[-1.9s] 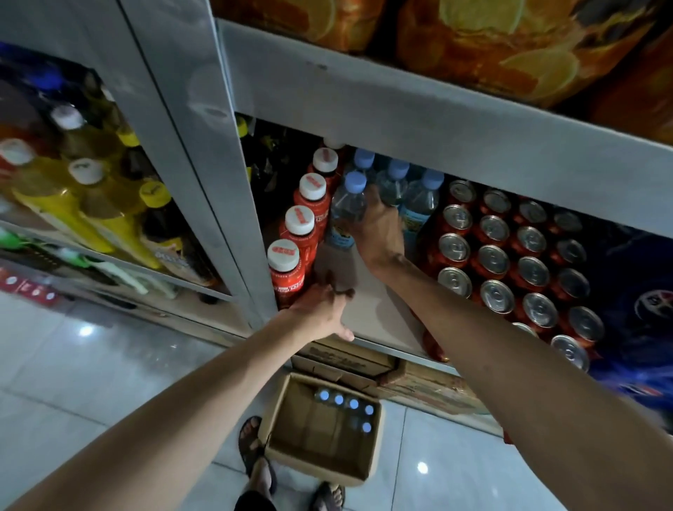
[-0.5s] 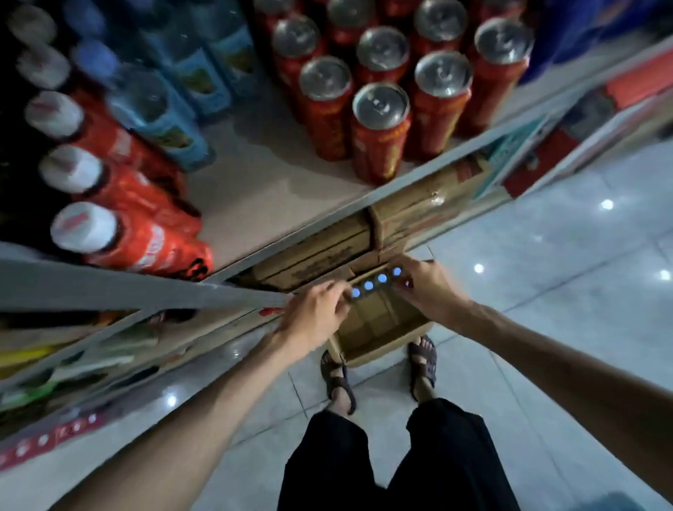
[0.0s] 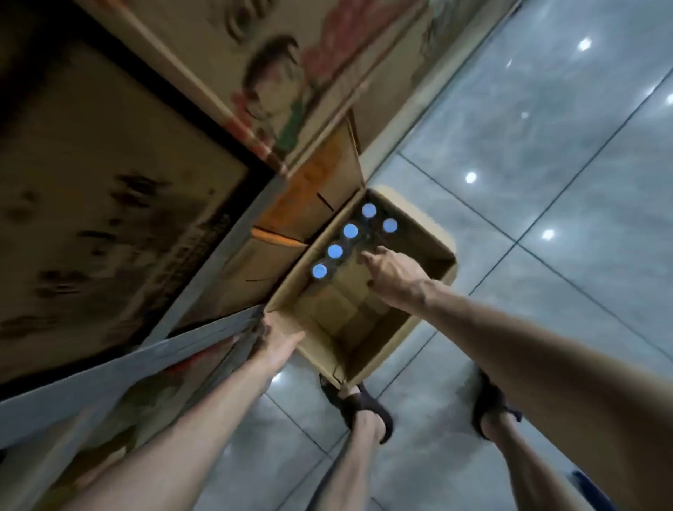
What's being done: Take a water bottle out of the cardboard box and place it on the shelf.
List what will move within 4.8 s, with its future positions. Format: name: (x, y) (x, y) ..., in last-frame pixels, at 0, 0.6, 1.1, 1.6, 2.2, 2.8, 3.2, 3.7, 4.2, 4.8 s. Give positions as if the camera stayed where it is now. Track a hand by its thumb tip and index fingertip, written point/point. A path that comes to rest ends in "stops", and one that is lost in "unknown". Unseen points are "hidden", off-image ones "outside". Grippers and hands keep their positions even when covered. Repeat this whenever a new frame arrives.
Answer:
blue-capped water bottle: (341, 258) (340, 260) (390, 292) hidden hidden hidden hidden hidden hidden hidden
left hand: (303, 333)/(276, 319) (312, 320)/(279, 321) (387, 334)/(354, 277) unknown
right hand: (373, 277)/(356, 258) (340, 261)/(334, 247) (400, 257)/(412, 261) unknown

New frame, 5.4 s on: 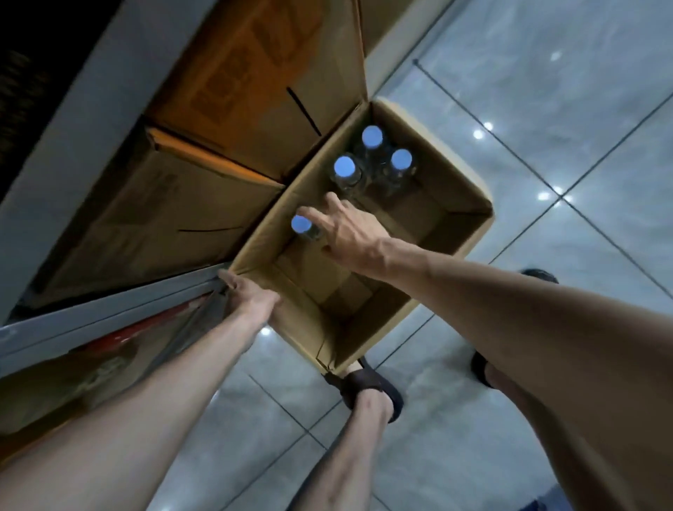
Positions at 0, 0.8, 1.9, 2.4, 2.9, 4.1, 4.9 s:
blue-capped water bottle: (309, 229) (381, 244) hidden hidden hidden hidden hidden
left hand: (278, 300)/(218, 271) (435, 355)/(354, 235) unknown
right hand: (324, 235)/(301, 204) (419, 87)/(435, 125) unknown

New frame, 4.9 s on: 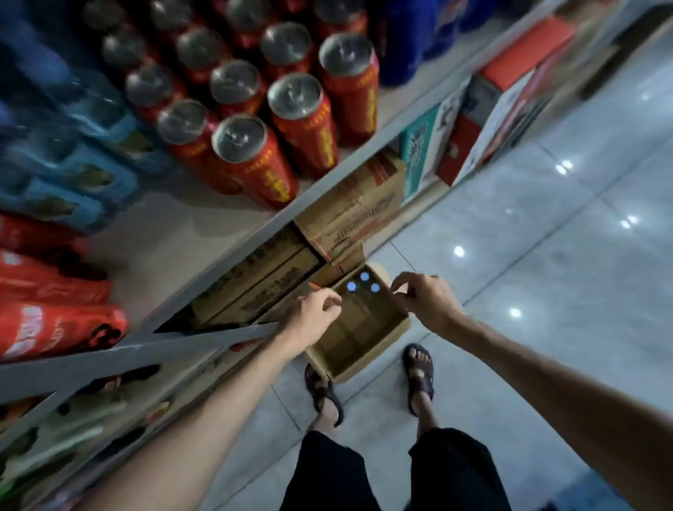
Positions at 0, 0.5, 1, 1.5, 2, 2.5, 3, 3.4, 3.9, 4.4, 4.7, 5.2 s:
blue-capped water bottle: (374, 293) (374, 293) (371, 292) (370, 320) (364, 310) (188, 327) (7, 184) (22, 226) (26, 227) stops
left hand: (340, 310)/(341, 304) (333, 327)/(323, 303) (331, 322)/(324, 295) (360, 339)/(355, 304) (373, 341)/(369, 309) (242, 356)/(221, 291) (191, 286)/(141, 253) (192, 275)/(158, 259) (194, 278)/(158, 259) (188, 282)/(162, 258) (231, 300)/(230, 279) (351, 325)/(344, 312)
right hand: (396, 293)/(394, 291) (375, 326)/(380, 310) (374, 294)/(372, 288) (378, 315)/(380, 313) (373, 256)/(394, 266) (168, 343)/(153, 286) (24, 218)/outside (35, 241)/outside (65, 228)/outside (117, 207)/(67, 180) (334, 284)/(323, 281) (385, 325)/(383, 319)

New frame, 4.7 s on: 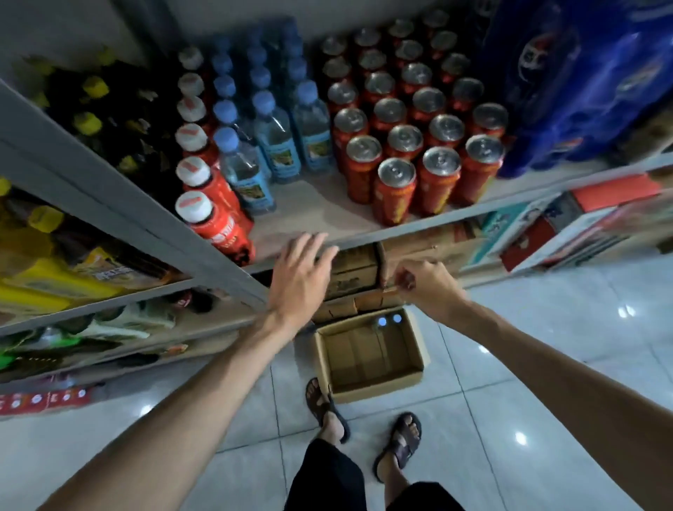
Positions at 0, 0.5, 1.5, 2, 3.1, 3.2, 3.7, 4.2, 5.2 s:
blue-capped water bottle: (382, 328) (382, 328) (377, 341) (423, 323) (301, 152) (294, 157) (284, 168) stops
left hand: (332, 273)/(337, 259) (378, 349)/(376, 337) (371, 352)/(371, 325) (425, 339)/(430, 326) (311, 246)/(289, 219) (303, 244)/(283, 226) (305, 242)/(286, 219) (309, 246)/(289, 220) (379, 332)/(379, 323)
right hand: (406, 295)/(399, 290) (407, 362)/(407, 357) (386, 336)/(390, 339) (445, 304)/(448, 299) (293, 166)/(297, 136) (284, 168)/(290, 137) (275, 182)/(275, 132) (279, 183)/(280, 132) (424, 347)/(422, 346)

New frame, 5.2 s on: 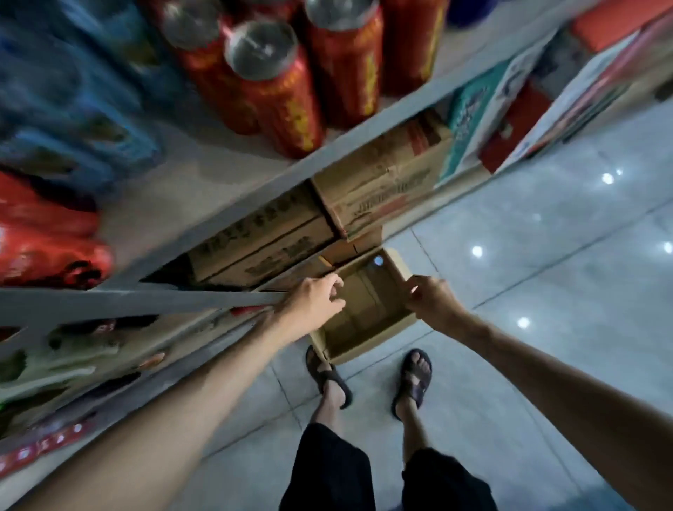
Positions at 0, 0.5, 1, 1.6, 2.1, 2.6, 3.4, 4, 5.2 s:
blue-capped water bottle: (379, 267) (379, 267) (377, 267) (389, 265) (280, 280) outside (51, 41) (68, 38) (30, 17)
left hand: (343, 301)/(342, 287) (345, 296)/(341, 279) (345, 291)/(342, 270) (379, 295)/(374, 266) (314, 296)/(348, 258) (54, 162)/(74, 108) (191, 229)/(143, 197) (130, 155)/(106, 162) (103, 134)/(84, 137)
right hand: (405, 299)/(402, 298) (383, 289)/(385, 276) (375, 270)/(373, 268) (403, 239)/(403, 238) (306, 29)/(365, 99) outside (102, 90)/outside (132, 73)/outside (96, 15)/outside

